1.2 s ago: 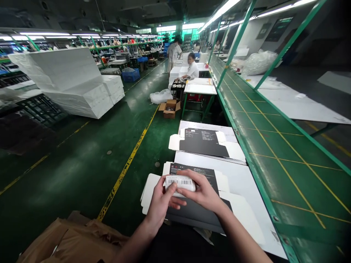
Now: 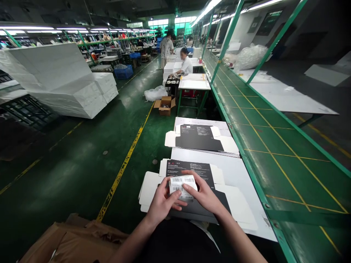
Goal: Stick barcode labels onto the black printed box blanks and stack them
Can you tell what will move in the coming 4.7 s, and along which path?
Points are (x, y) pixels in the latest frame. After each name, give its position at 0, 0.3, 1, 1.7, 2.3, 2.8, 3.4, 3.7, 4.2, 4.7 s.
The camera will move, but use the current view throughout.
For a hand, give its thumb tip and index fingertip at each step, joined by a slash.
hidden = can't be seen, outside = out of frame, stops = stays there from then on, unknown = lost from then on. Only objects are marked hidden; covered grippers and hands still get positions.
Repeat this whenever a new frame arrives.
roll of barcode labels: (182, 187) (186, 190) (183, 186) (172, 195) (166, 203) stops
small white barcode label: hidden hidden (192, 182) (181, 178) (179, 163) stops
left hand: (182, 189)/(177, 181) (186, 197)/(181, 182) (184, 192)/(180, 179) (171, 193)/(166, 191) (165, 200)/(160, 201) stops
right hand: (183, 183)/(181, 174) (190, 191)/(183, 180) (189, 185)/(181, 181) (185, 178)/(185, 179) (179, 163)/(182, 164) (177, 163)/(181, 164) (177, 163)/(181, 164) (178, 163)/(181, 164) (178, 164)/(181, 165) (180, 163)/(185, 160)

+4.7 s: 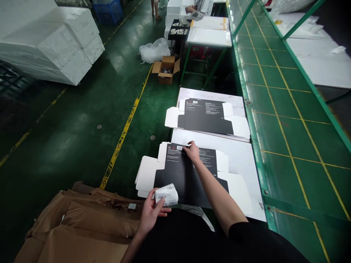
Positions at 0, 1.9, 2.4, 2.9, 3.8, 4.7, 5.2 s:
roll of barcode labels: (167, 196) hidden (201, 182) (192, 180) (178, 211) (179, 208) (180, 212)
black printed box blank: (190, 176) (206, 119) stops
small white barcode label: (179, 148) (196, 102) stops
left hand: (164, 196)/(159, 190) (191, 159)/(189, 167) (204, 179)/(187, 181) (195, 181)/(182, 173) (177, 219)/(167, 194) (180, 215)/(169, 190) (180, 219)/(170, 194)
right hand: (181, 146)/(187, 144) (200, 121)/(205, 114) (203, 130)/(199, 129) (197, 179)/(193, 171) (205, 226)/(193, 206) (203, 221)/(198, 209) (205, 228)/(197, 216)

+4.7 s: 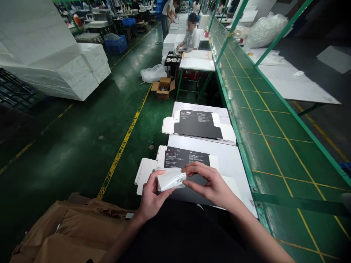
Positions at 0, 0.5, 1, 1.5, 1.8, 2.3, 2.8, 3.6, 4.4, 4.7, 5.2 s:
right hand: (186, 182)/(183, 176) (187, 186)/(182, 178) (186, 187)/(181, 177) (185, 182)/(181, 175) (185, 179)/(182, 179) (184, 178)/(180, 173) (185, 179)/(180, 175) (184, 178)/(185, 171) (184, 179)/(182, 177) (187, 180)/(180, 176) (184, 174)/(182, 175)

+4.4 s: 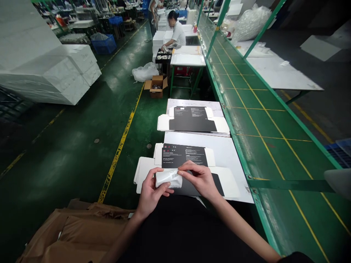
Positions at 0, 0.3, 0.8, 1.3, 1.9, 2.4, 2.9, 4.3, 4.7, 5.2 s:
roll of barcode labels: (168, 178) (167, 176) (167, 172) (167, 172) (168, 173) (167, 172) (166, 172) (158, 184) stops
small white barcode label: (175, 175) (174, 171) (176, 163) (176, 165) (177, 168) (175, 168) (174, 166) (174, 148) stops
left hand: (170, 180)/(162, 171) (169, 178)/(162, 170) (167, 177)/(161, 167) (167, 179)/(162, 168) (167, 179)/(162, 168) (167, 178)/(160, 168) (168, 174)/(161, 167) (158, 180)/(152, 179) stops
right hand: (179, 172)/(178, 171) (182, 173)/(175, 170) (179, 168)/(177, 169) (178, 170)/(177, 172) (178, 170)/(178, 171) (176, 168)/(176, 169) (176, 166)/(176, 168) (173, 150)/(178, 151) stops

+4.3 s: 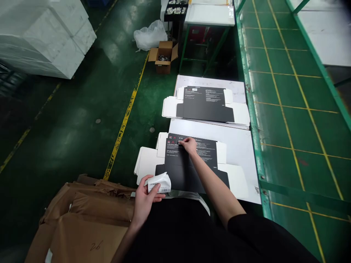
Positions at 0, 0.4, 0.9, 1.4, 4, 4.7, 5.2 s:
roll of barcode labels: (159, 184) (158, 183) (157, 183) (158, 182) (188, 173) (181, 180) (186, 200)
black printed box blank: (190, 164) (190, 164) (190, 164) (190, 164) (215, 99) (210, 110) (210, 110)
small white barcode label: (180, 142) (179, 142) (178, 141) (179, 141) (207, 82) (199, 93) (199, 93)
left hand: (159, 182)/(153, 176) (159, 181)/(153, 176) (158, 180)/(152, 176) (159, 180)/(153, 175) (190, 167)/(176, 168) (184, 188)/(166, 163) (189, 219)/(177, 186)
right hand: (179, 141)/(184, 142) (178, 141)/(182, 142) (178, 141)/(182, 142) (178, 141)/(184, 140) (197, 112)/(200, 108) (184, 181)/(182, 169) (188, 218)/(188, 183)

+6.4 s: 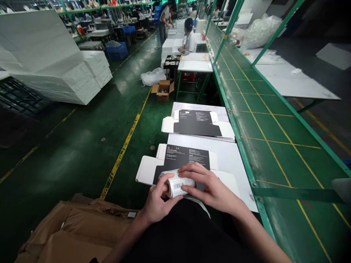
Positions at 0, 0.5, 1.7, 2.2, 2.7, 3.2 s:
left hand: (181, 197)/(174, 176) (179, 192)/(172, 171) (175, 192)/(176, 176) (173, 190)/(175, 174) stops
right hand: (185, 190)/(177, 179) (183, 182)/(179, 178) (183, 182)/(181, 178) stops

